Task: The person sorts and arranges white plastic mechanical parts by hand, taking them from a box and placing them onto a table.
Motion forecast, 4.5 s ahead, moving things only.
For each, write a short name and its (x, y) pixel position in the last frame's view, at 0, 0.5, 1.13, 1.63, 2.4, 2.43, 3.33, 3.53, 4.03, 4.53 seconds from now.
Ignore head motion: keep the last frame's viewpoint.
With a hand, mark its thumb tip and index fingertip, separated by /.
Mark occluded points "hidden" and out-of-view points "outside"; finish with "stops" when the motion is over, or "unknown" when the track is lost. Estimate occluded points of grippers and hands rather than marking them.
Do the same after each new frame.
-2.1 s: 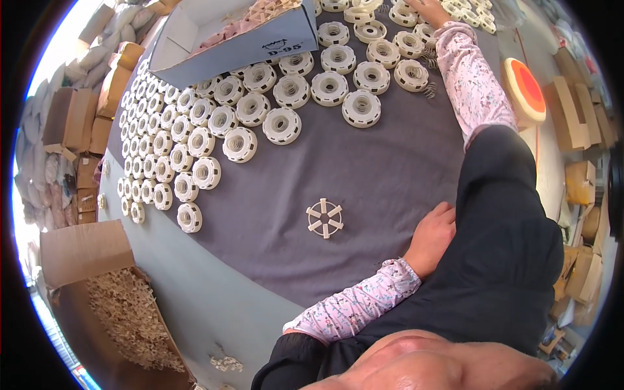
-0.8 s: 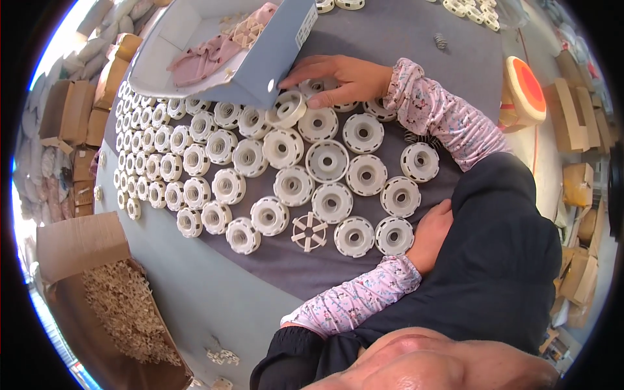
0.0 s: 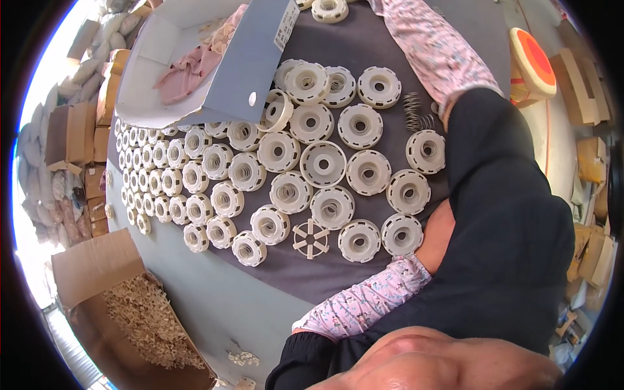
blue shoebox with pink cloth: (207, 63) (207, 63) (210, 73) (120, 120) (124, 116) (124, 117) (142, 242) stops
white plastic round cap: (274, 110) (274, 110) (276, 123) (233, 251) (232, 270) stops
six-spoked plastic insert: (311, 238) (311, 238) (288, 262) (255, 326) (246, 331) stops
metal coil spring: (437, 16) (437, 16) (437, 16) (437, 16) (451, 18) (450, 20) hidden hidden hidden hidden
white plastic slotted wheel: (359, 241) (359, 241) (348, 264) (298, 327) (290, 337) stops
white plastic slotted wheel: (402, 235) (402, 235) (390, 249) (318, 314) (313, 325) stops
white plastic round cap: (323, 164) (323, 164) (304, 191) (251, 291) (245, 302) stops
left hand: (473, 217)/(472, 198) (464, 212)/(459, 194) (468, 213)/(463, 176) (390, 271)/(361, 249) (140, 165)/(122, 155) (142, 165)/(126, 156) unknown
right hand: outside outside (292, 11)/outside (263, 127)/(245, 118) (444, 11)/(435, 2) (452, 16)/(444, 6) (293, 123)/(277, 130) (284, 101)/(271, 108) (289, 252)/(280, 256) (275, 266)/(270, 269)

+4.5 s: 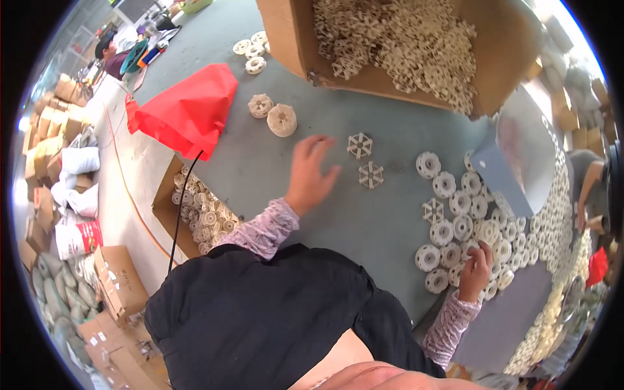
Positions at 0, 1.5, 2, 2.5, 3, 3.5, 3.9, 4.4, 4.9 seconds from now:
white plastic round cap: (487, 232) (487, 232) (485, 232) (423, 258) (423, 284) (442, 341) (449, 334) (449, 335) (445, 330)
white plastic slotted wheel: (503, 280) (503, 280) (503, 280) (509, 277) (431, 282) (448, 342) (450, 332) (445, 331) (441, 326)
left hand: (333, 166)/(331, 140) (245, 74)/(247, 70) (401, 234)/(407, 235) (433, 260)/(435, 259) (444, 267)/(439, 281) (458, 338)/(449, 349) (460, 323)/(455, 335) (457, 323)/(451, 336) (454, 317)/(446, 330)
right hand: (474, 257)/(472, 252) (505, 245)/(508, 238) (474, 231)/(497, 224) (502, 274)/(517, 272) (504, 303)/(511, 302) (519, 309)/(527, 315) (543, 286)/(551, 293) (550, 293)/(553, 297) (548, 288)/(550, 294)

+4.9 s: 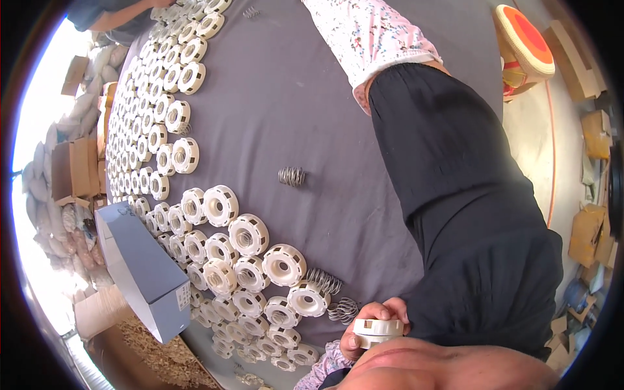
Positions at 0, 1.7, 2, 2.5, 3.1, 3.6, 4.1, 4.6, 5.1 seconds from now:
white plastic round cap: (376, 338) hidden hidden hidden (408, 315) (381, 346) outside outside outside
white plastic slotted wheel: (378, 327) (374, 331) (374, 329) (384, 330) (402, 311) (371, 352) outside outside outside
white plastic slotted ring: hidden outside outside outside (286, 36) (304, 125) (321, 372) (291, 374) (295, 362)
white plastic round cap: hidden hidden hidden hidden hidden (355, 176) (319, 387) outside outside
left hand: (347, 341)/(386, 316) (350, 328)/(385, 300) (352, 323)/(386, 296) (359, 330)/(395, 300) (384, 299)/(423, 271) (362, 335)/(397, 317) outside/(290, 378) outside/(287, 383) (293, 389)/(282, 379)
right hand: outside outside outside outside (303, 15)/outside (338, 171)/(322, 142) outside outside (296, 377)/(283, 379)

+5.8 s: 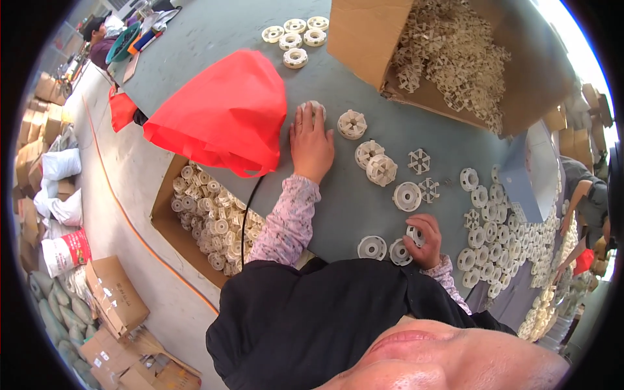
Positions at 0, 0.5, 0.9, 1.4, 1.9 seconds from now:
white plastic round cap: (371, 249) (371, 249) (304, 135) (300, 111) (300, 111)
white plastic slotted wheel: (312, 111) (305, 85) stops
white plastic slotted ring: (415, 236) (422, 231) (422, 224) (434, 234) (436, 242)
white plastic round cap: (402, 252) (402, 252) (402, 252) (351, 207) (305, 69)
left hand: (324, 128)/(319, 105) (369, 243)/(380, 203) (330, 181)/(322, 156) (349, 224)/(351, 203) (317, 77)/(298, 56)
right hand: (406, 238)/(411, 222) (417, 234)/(417, 219) (423, 228)/(420, 215) (431, 233)/(436, 219) (429, 249)/(443, 228)

